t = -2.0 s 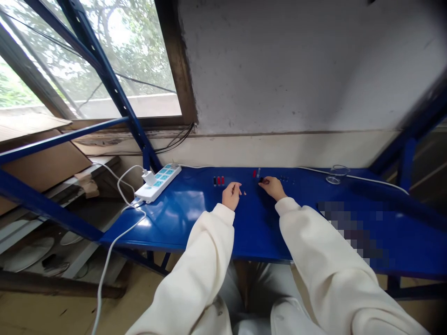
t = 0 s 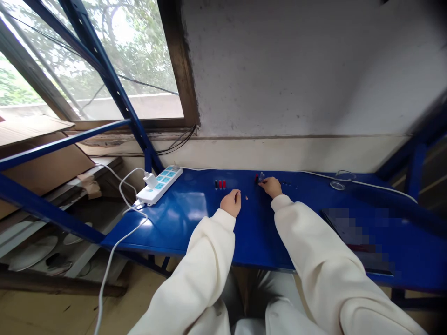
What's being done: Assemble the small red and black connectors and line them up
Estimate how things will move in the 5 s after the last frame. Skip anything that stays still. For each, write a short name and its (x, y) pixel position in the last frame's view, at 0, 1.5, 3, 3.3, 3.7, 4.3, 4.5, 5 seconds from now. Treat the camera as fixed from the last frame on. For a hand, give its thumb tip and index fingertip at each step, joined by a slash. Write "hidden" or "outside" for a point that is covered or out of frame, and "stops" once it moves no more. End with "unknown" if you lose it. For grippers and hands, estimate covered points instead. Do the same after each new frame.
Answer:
small red connector: (224, 184) hidden (248, 190) (248, 191) (248, 191) (247, 191) (240, 188) (244, 193)
left hand: (239, 194)/(241, 192) (224, 182)/(224, 180) (245, 190)/(244, 189) (247, 191)/(245, 189) (245, 190)/(244, 189) (244, 188)/(243, 189) (235, 184)/(236, 188) (244, 189)/(243, 189)
right hand: (260, 184)/(262, 183) (258, 194)/(255, 189) (257, 188)/(256, 195) (256, 189)/(256, 196) (255, 190)/(254, 190) (255, 190)/(255, 201) (258, 189)/(257, 199) (249, 194)/(247, 195)

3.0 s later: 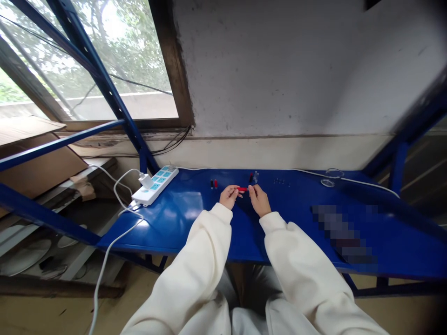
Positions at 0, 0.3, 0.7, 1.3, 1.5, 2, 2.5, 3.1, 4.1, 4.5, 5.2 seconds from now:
small red connector: (242, 189) (243, 190) (242, 190) (242, 190) (235, 187) (239, 192) (240, 193) (250, 189) (252, 182) stops
left hand: (240, 189)/(239, 188) (241, 190)/(240, 188) (240, 189)/(239, 188) (239, 188)/(238, 188) (230, 184)/(231, 187) (239, 188)/(238, 188) (239, 190)/(240, 191) (239, 189)/(239, 190) (240, 190)/(240, 192) (240, 190)/(240, 192) (221, 189)/(213, 177)
right hand: (251, 187)/(250, 194) (250, 188)/(250, 195) (249, 189)/(249, 189) (249, 189)/(250, 199) (252, 188)/(251, 198) (243, 193)/(242, 194) (241, 196)/(240, 197) (249, 192)/(250, 194) (253, 186)/(254, 186) (257, 185)/(257, 187) (257, 187)/(259, 186)

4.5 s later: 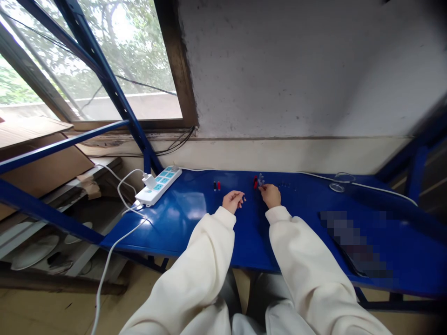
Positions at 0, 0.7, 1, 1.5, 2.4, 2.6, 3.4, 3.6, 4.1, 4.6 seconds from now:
small red connector: (219, 186) (223, 190) (224, 191) (227, 194) (227, 190) (234, 190) (241, 190) stops
left hand: (243, 193)/(244, 195) (224, 191)/(216, 179) (224, 190)/(216, 177) (223, 190)/(225, 189) (227, 190)/(228, 190) (232, 187)/(232, 189) (240, 188)/(237, 188) stops
right hand: (261, 188)/(261, 190) (261, 190)/(263, 189) (261, 190)/(261, 188) (256, 189)/(254, 188) (255, 189)/(252, 188) (253, 189)/(250, 188) (246, 193)/(244, 193) (247, 192)/(246, 188) (250, 190)/(247, 192) (246, 193)/(243, 189)

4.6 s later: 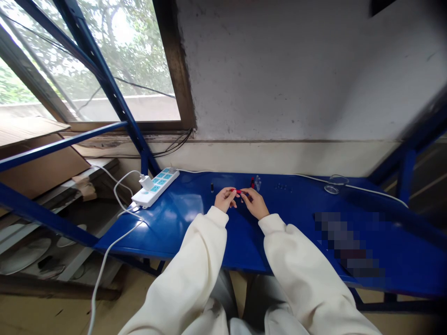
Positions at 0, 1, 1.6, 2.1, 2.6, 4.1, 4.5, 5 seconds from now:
small red connector: (237, 192) (233, 191) (250, 190) stops
left hand: (235, 190)/(234, 190) (235, 190)/(233, 192) (252, 193)/(251, 192) (253, 194)/(252, 194) (241, 190)/(241, 184) (240, 192)/(241, 190) (239, 191)/(240, 189) (237, 188)/(237, 188)
right hand: (243, 195)/(240, 191) (259, 195)/(258, 194) (259, 193)/(259, 193) (259, 193)/(259, 194) (259, 196)/(262, 195) (247, 192)/(245, 198) (246, 192)/(243, 197) (244, 192)/(243, 195)

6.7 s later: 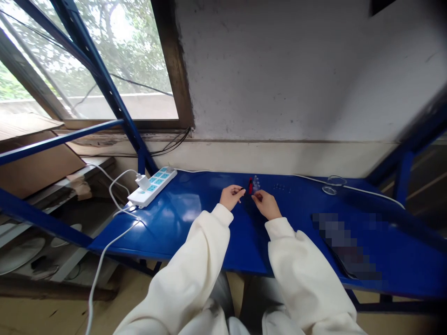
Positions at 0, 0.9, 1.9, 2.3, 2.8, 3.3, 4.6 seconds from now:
left hand: (246, 190)/(243, 190) (251, 198)/(247, 197) (245, 192)/(244, 190) (244, 191)/(243, 188) (244, 191)/(245, 188) (251, 195)/(252, 189) (248, 195)/(247, 195)

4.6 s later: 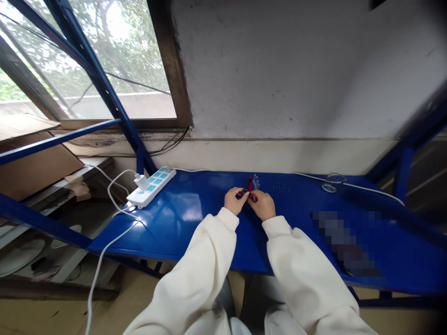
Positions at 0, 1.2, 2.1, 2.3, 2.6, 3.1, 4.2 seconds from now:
small black connector: (245, 191) (211, 187) stops
left hand: (248, 194)/(247, 193) (213, 191)/(211, 192) (249, 196)/(251, 184) (248, 195)/(252, 187) (246, 193)/(247, 192) (239, 189)/(239, 189) (245, 193)/(246, 187)
right hand: (250, 196)/(251, 198) (258, 195)/(257, 196) (256, 193)/(259, 192) (256, 193)/(259, 192) (257, 193)/(259, 192) (254, 194)/(255, 194) (249, 197)/(250, 198)

